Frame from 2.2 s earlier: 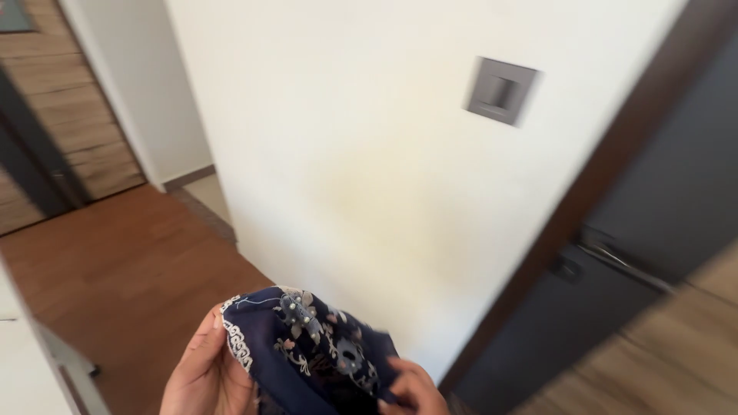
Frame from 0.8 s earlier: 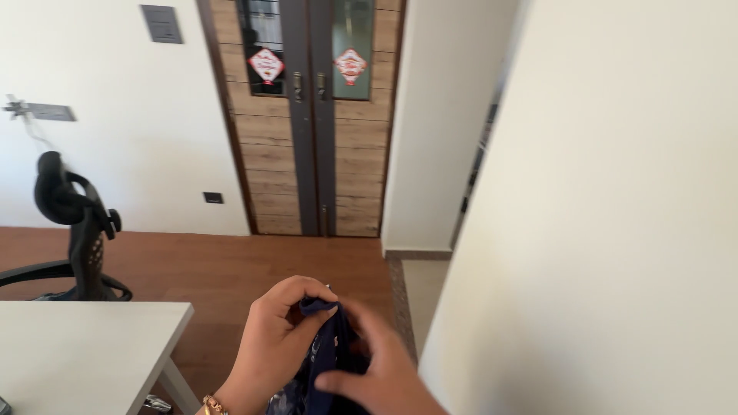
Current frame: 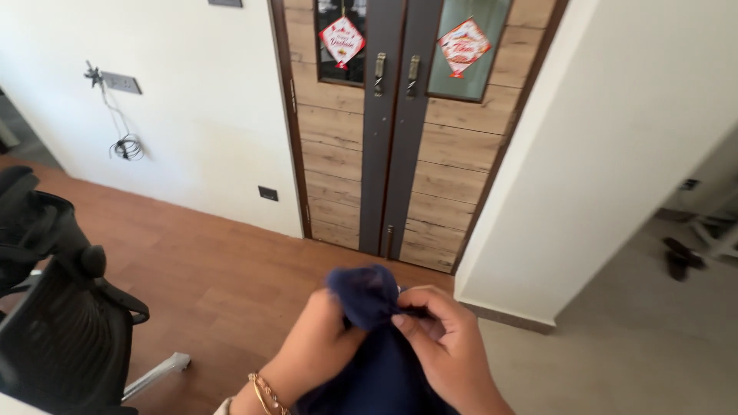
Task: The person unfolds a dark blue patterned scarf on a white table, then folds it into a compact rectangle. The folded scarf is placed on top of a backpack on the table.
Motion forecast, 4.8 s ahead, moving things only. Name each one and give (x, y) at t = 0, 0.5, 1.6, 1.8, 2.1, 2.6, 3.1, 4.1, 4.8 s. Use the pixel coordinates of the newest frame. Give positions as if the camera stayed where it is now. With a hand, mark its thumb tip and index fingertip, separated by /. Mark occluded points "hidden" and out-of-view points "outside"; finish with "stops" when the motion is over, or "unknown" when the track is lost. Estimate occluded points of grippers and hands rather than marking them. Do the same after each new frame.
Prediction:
dark blue patterned scarf: (375, 352) (364, 240) (239, 67) (239, 63) (215, 42) (142, 18) outside outside outside
left hand: (377, 318)/(389, 293) (348, 212)/(350, 205) (185, 31)/(193, 34) (190, 37)/(198, 39) (169, 19)/(177, 18) outside outside outside outside
right hand: (396, 318)/(394, 302) (388, 240)/(385, 229) (271, 49)/(266, 56) (260, 40)/(257, 50) (232, 21)/(229, 30) (176, 8)/(175, 18) outside outside outside

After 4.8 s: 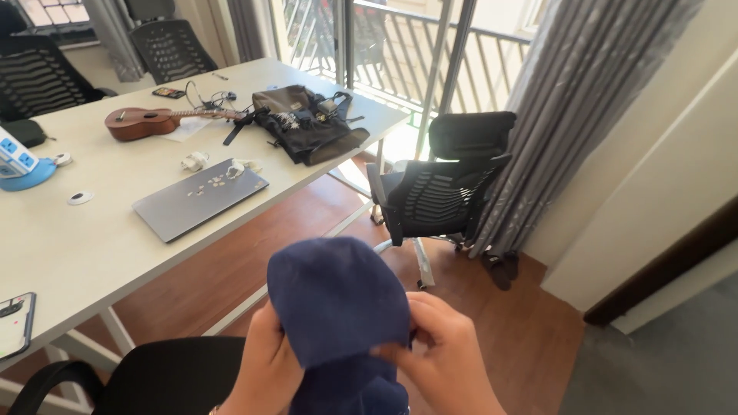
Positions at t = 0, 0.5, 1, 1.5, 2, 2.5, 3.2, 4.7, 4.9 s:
dark blue patterned scarf: (343, 329) (335, 238) (306, 177) (296, 144) (274, 141) (247, 152) (274, 142) (226, 97) (220, 99)
left hand: (312, 314)/(321, 300) (288, 221)/(300, 204) (284, 195)/(274, 187) (232, 124)/(234, 137) (205, 141)/(211, 144) (117, 142)/(129, 140) (244, 139)/(222, 124) outside outside
right hand: (377, 350)/(382, 312) (373, 189)/(363, 191) (325, 134)/(317, 133) (321, 113)/(316, 108) (305, 87)/(300, 92) (308, 122)/(302, 116) (273, 122)/(261, 121) (245, 61)/(247, 68) (259, 48)/(251, 54)

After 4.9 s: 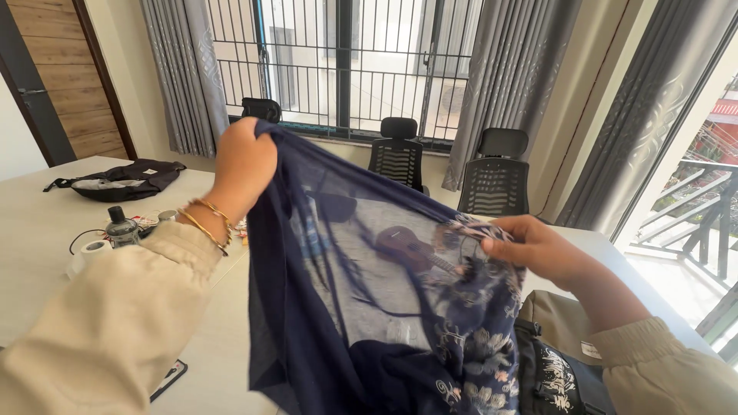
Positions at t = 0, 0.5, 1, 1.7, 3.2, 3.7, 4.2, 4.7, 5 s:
dark blue patterned scarf: (375, 294) (395, 328) (405, 283) (365, 346) (425, 319) (401, 299) (386, 261) (409, 272) (406, 290)
left hand: (265, 132)/(269, 131) (388, 250)/(409, 248) (316, 148)/(329, 148) (223, 175)/(228, 172) (418, 241)/(409, 231) (396, 220)/(393, 214) (363, 146)/(369, 167) (373, 190)/(371, 202) (375, 193)/(370, 209)
right hand: (480, 246)/(468, 243) (422, 273)/(418, 252) (521, 215)/(514, 211) (541, 235)/(543, 231) (440, 196)/(441, 187) (473, 148)/(484, 153) (523, 133)/(521, 141) (578, 105)/(577, 116) (562, 138)/(557, 146)

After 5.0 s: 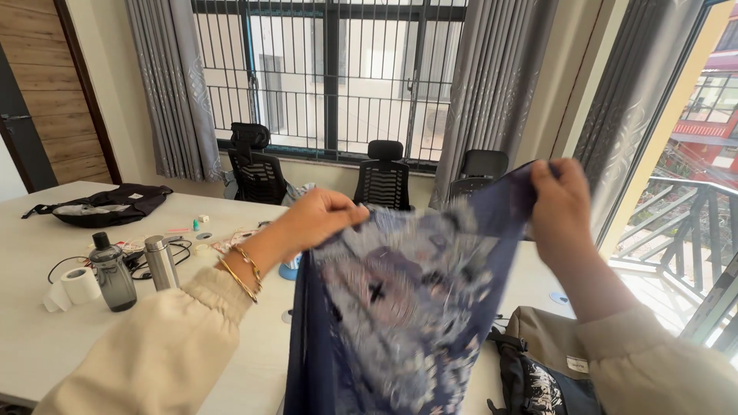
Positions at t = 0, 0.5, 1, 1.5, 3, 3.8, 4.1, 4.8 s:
dark blue patterned scarf: (398, 305) (394, 334) (420, 326) (412, 302) (408, 306) (396, 330) (408, 325) (392, 333)
left hand: (367, 211)/(362, 227) (407, 261)/(406, 249) (400, 244)/(400, 230) (293, 226)/(285, 218) (328, 228)/(334, 216) (412, 229)/(398, 237) (377, 282)/(367, 281) (407, 251)/(399, 259)
right hand: (540, 160)/(536, 167) (418, 243)/(418, 220) (435, 213)/(440, 212) (594, 166)/(596, 178) (492, 173)/(502, 177) (407, 218)/(419, 215) (430, 234)/(430, 220) (400, 272)/(398, 258)

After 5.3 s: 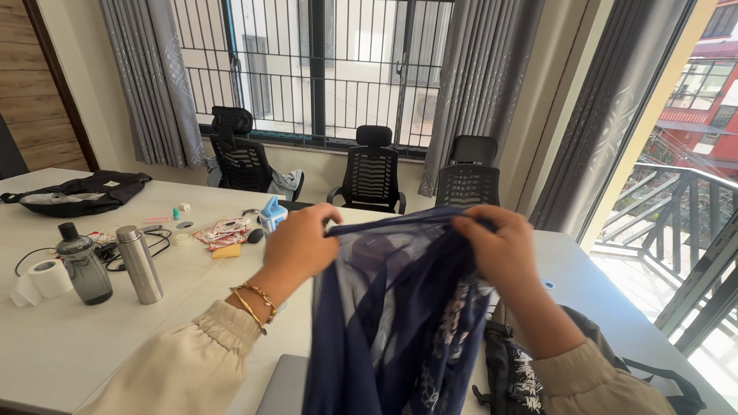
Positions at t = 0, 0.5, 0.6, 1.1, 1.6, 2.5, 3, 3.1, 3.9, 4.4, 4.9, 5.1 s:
dark blue patterned scarf: (398, 317) (398, 344) (400, 361) (407, 373) (408, 390) (411, 361) (423, 368) (423, 370) (431, 369) stops
left hand: (330, 239)/(335, 225) (382, 285)/(385, 288) (398, 307)/(396, 304) (380, 312)/(383, 307) (414, 341)/(413, 338) (385, 308)/(383, 305) (379, 318)/(381, 311) (375, 311)/(373, 313) (433, 339)/(431, 333) (419, 337)/(415, 332) (439, 342)/(434, 340) (437, 337)/(433, 336)
right hand: (458, 221)/(459, 224) (448, 281)/(445, 275) (417, 310)/(427, 278) (446, 298)/(454, 299) (416, 364)/(415, 326) (462, 327)/(471, 306) (462, 321)/(462, 314) (469, 319)/(471, 314) (436, 340)/(430, 326) (455, 323)/(457, 315) (449, 344)/(452, 324) (451, 344)/(449, 332)

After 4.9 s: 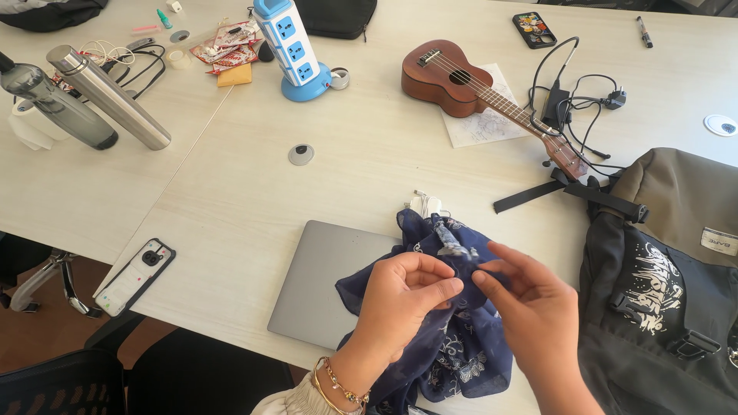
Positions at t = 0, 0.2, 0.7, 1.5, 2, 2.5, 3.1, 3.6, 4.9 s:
dark blue patterned scarf: (441, 320) (443, 319) (441, 318) (443, 323) (432, 330) (443, 298) (466, 265) (367, 161) (330, 225)
left hand: (457, 283)/(451, 275) (455, 277)/(451, 271) (454, 276)/(461, 264) (473, 281)/(456, 278) (490, 234)/(480, 223) (445, 248)/(452, 254) (425, 262)/(413, 260) (214, 80)/(201, 51) (415, 246)/(442, 238)
right hand: (476, 274)/(487, 244) (477, 280)/(479, 261) (483, 278)/(487, 262) (480, 293)/(473, 273) (499, 239)/(500, 226) (541, 155)/(525, 155) (721, 32)/(700, 33) outside (493, 210)/(487, 204)

